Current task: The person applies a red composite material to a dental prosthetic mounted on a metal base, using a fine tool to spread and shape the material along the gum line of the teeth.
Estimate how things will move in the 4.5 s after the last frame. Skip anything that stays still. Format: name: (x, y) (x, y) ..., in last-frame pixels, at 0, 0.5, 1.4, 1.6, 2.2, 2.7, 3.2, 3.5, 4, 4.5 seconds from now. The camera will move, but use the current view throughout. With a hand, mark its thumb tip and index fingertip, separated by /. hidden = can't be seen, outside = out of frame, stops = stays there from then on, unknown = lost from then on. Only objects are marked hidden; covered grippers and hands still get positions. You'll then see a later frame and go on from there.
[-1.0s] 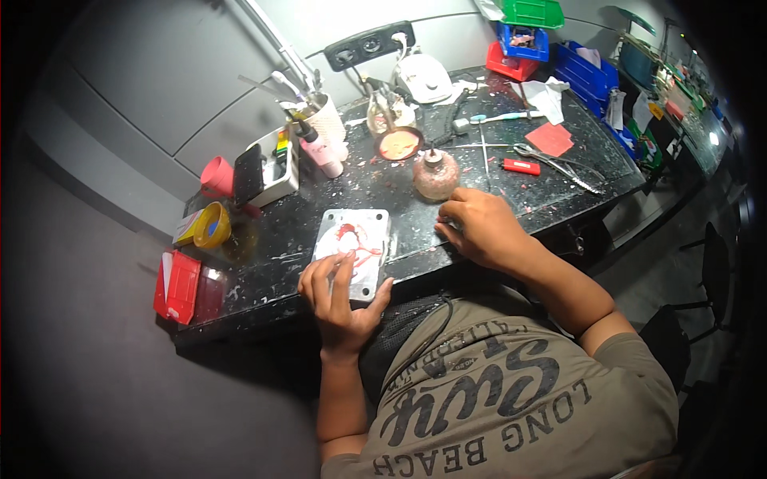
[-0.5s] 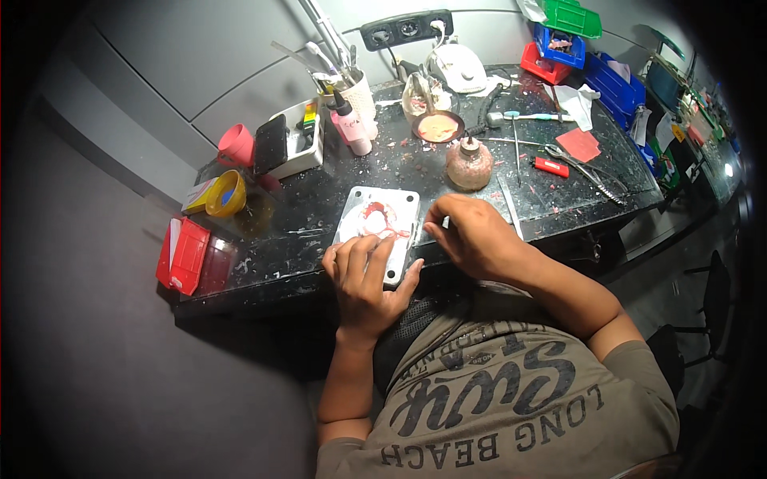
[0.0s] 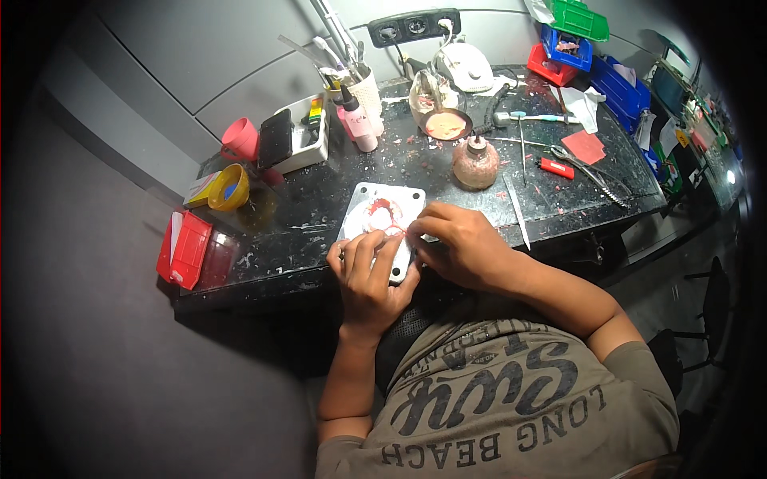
small piece of red wax: hidden hidden hidden hidden hidden (509, 189) (419, 231) (419, 230) (419, 229) hidden
right hand: (422, 242)/(416, 229) (431, 254)/(417, 229) (529, 154)/(531, 145) (529, 157)/(533, 151) (534, 147)/(535, 147) (509, 185)/(508, 177) (427, 231)/(436, 221) (427, 234)/(434, 224) (434, 244)/(426, 230) (427, 246)/(422, 232)

